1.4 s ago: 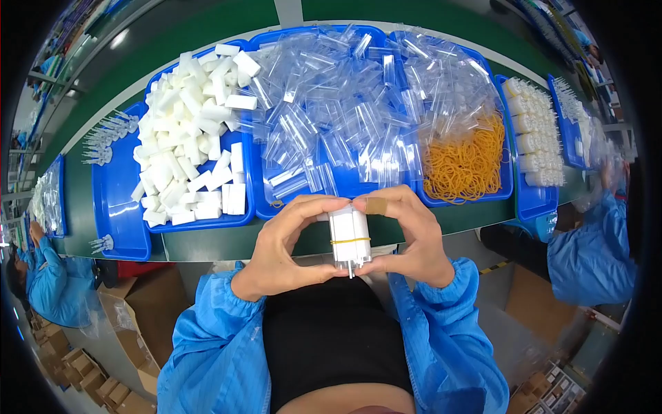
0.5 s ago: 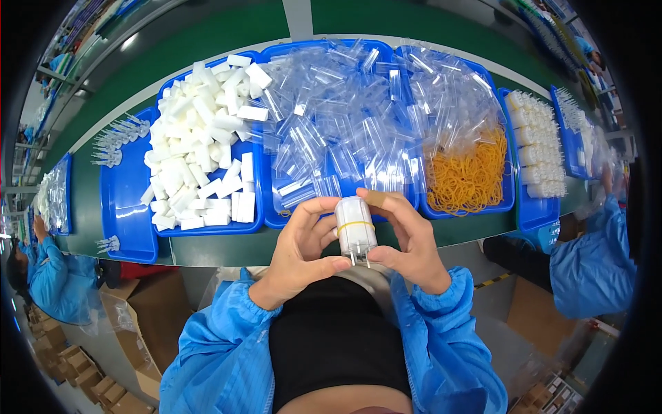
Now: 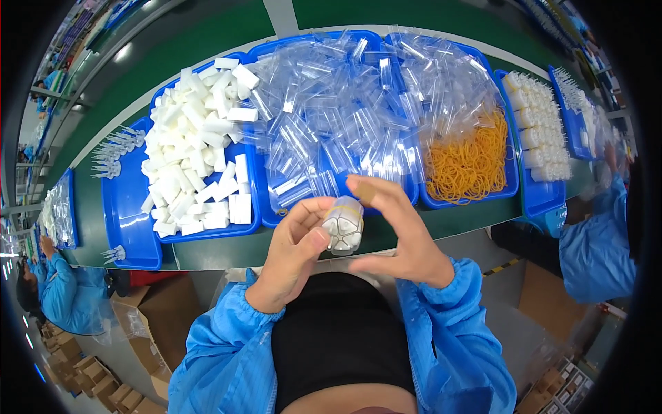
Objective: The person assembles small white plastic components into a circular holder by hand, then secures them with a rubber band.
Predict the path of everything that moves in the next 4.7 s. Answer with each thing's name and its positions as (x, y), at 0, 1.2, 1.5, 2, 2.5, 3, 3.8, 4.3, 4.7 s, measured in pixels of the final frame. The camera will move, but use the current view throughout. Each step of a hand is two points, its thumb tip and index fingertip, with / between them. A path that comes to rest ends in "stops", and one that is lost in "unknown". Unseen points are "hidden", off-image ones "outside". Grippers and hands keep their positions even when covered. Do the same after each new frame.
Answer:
rubber-banded bundle of white pieces: (343, 225) (345, 221) (340, 229) (342, 233) (347, 232) (360, 247) (346, 231) (358, 240) (356, 237)
left hand: (324, 229)/(338, 202) (340, 257)/(343, 207) (332, 231)/(336, 211) (328, 224)/(345, 212) (333, 228)/(350, 208) (358, 276)/(359, 210) (350, 269)/(332, 203) (355, 268)/(345, 203) (354, 265)/(351, 208)
right hand: (349, 257)/(355, 186) (355, 250)/(361, 191) (351, 253)/(345, 199) (350, 257)/(347, 213) (371, 234)/(375, 177) (367, 235)/(363, 197) (363, 265)/(360, 198) (357, 265)/(354, 201) (372, 237)/(366, 184)

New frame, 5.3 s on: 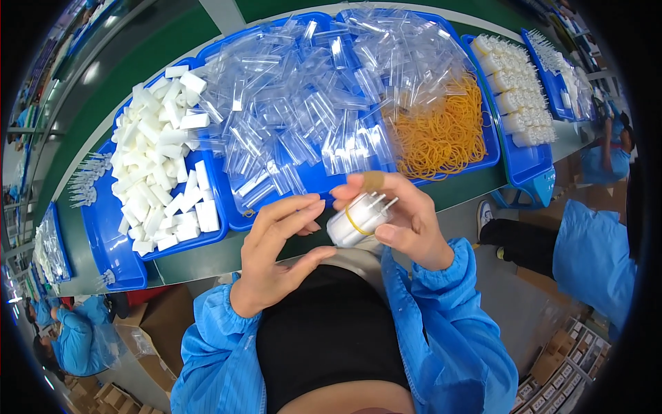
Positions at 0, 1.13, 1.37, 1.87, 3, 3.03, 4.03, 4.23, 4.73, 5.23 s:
rubber-banded bundle of white pieces: (358, 219) (327, 232) (326, 234) (328, 235) (347, 225) (373, 205) hidden hidden hidden hidden
round pronged plastic holder: hidden hidden hidden hidden hidden hidden hidden hidden (87, 184) (93, 167)
left hand: (332, 251)/(322, 205) (340, 268)/(344, 206) (346, 275)/(348, 212) (344, 274)/(348, 222) (326, 286)/(355, 231) (321, 284)/(350, 228) (293, 269)/(322, 220) (265, 257)/(294, 212) (133, 239)/(132, 230) (110, 166)/(107, 158)
right hand: (378, 228)/(355, 173) (326, 261)/(321, 183) (320, 271)/(312, 189) (321, 269)/(309, 196) (354, 247)/(343, 181) (383, 225)/(383, 159) (522, 146)/(542, 147) (504, 136)/(515, 127) (360, 144)/(362, 130) (290, 174)/(283, 165)

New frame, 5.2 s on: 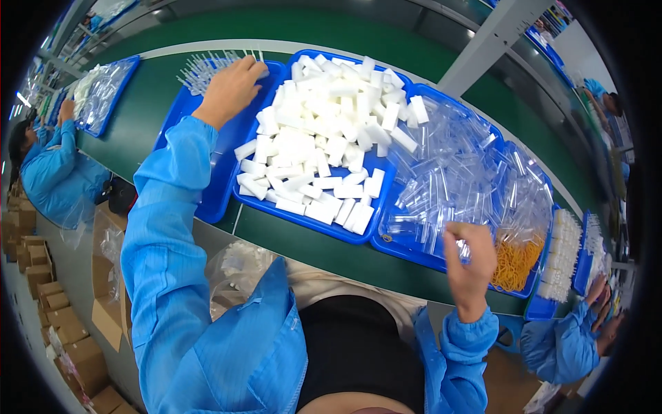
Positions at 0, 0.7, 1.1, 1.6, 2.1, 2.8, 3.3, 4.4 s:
round pronged plastic holder: (259, 68) (282, 152) (390, 247) (431, 269) (423, 269) (416, 266) (396, 255) (331, 239)
white wedge-shaped piece: hidden (358, 176) (413, 219) (449, 238) (442, 233) (421, 248) (403, 250) (341, 232)
left hand: (258, 82)/(262, 74) (276, 165)/(275, 144) (377, 265)/(378, 245) (397, 293)/(419, 286) (388, 289)/(411, 283) (383, 285)/(405, 282) (372, 277)/(391, 273) (330, 250)/(330, 245)
right hand: (448, 235)/(453, 228) (363, 191)/(357, 168) (417, 221)/(410, 193) (449, 229)/(440, 214) (449, 234)/(440, 211) (431, 243)/(423, 228) (420, 240)/(413, 225) (362, 177)/(356, 164)

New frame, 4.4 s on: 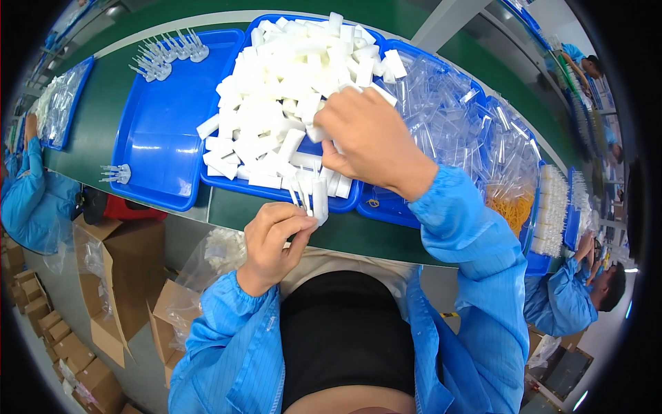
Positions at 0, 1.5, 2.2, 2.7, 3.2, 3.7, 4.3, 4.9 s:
round pronged plastic holder: (310, 210) (326, 213) (333, 215) (347, 216) (342, 217) (265, 195) (319, 208) (340, 219)
white wedge-shaped piece: (316, 131) (334, 197) hidden hidden hidden hidden hidden hidden
white wedge-shaped piece: hidden hidden (365, 160) (369, 184) (345, 212) hidden hidden hidden
white wedge-shaped piece: hidden hidden hidden hidden hidden (301, 159) (363, 161) (356, 211)
left hand: (312, 222)/(310, 217) (322, 229)/(318, 220) (325, 237)/(340, 225) (338, 245)/(355, 231) (333, 231)/(337, 217) (273, 211)/(263, 205) (311, 231)/(320, 222) (331, 241)/(345, 231)
right hand: (336, 138)/(328, 124) (356, 182)/(339, 164) (373, 160)/(357, 131) (380, 184)/(366, 164) (362, 206)/(343, 187) (308, 168)/(304, 147) (364, 167)/(358, 137) (363, 220)/(361, 194)

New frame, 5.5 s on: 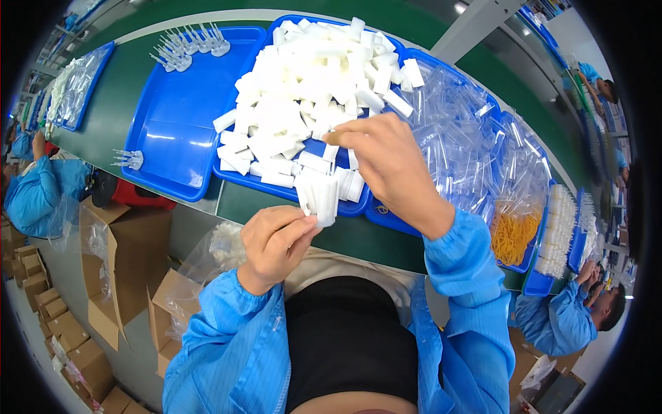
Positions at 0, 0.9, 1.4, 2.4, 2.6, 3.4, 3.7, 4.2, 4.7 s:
round pronged plastic holder: (320, 207) (355, 224) (351, 230) (381, 236) (356, 205) (394, 220) (396, 223) (396, 222) (408, 230)
white wedge-shaped piece: (331, 150) (373, 178) (360, 218) hidden hidden hidden hidden hidden hidden
clear plastic sleeve: hidden hidden hidden hidden hidden (432, 210) (430, 221) (431, 222) (419, 234)
left hand: (318, 225)/(313, 217) (341, 246)/(359, 241) (338, 243)/(343, 234) (370, 248)/(375, 226) (354, 221)/(354, 197) (392, 235)/(395, 214) (392, 233)/(397, 215) (392, 234)/(403, 216) (388, 244)/(396, 220)
right hand: (355, 155)/(342, 136) (387, 172)/(378, 155) (373, 235)/(378, 214) (406, 251)/(410, 233) (410, 211)/(408, 199) (436, 216)/(445, 192) (427, 227)/(443, 207) (428, 228)/(442, 210) (444, 227)/(448, 208)

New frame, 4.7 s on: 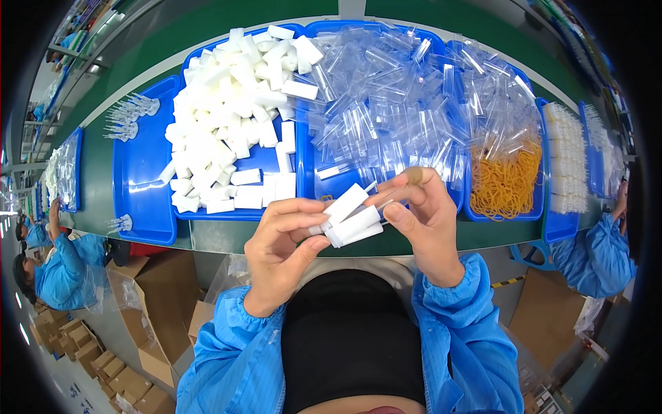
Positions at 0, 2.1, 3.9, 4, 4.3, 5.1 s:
clear plastic sleeve: hidden (398, 180) (376, 216) (375, 217) (375, 219) (361, 212)
left hand: (331, 241)/(327, 215) (337, 238)/(333, 213) (343, 231)/(339, 211) (342, 231)/(338, 212) (341, 228)/(340, 216) (329, 231)/(327, 198)
right hand: (388, 206)/(395, 181) (405, 181)/(391, 147) (372, 221)/(397, 195) (371, 222)/(397, 196) (368, 226)/(390, 201) (395, 192)/(394, 176)

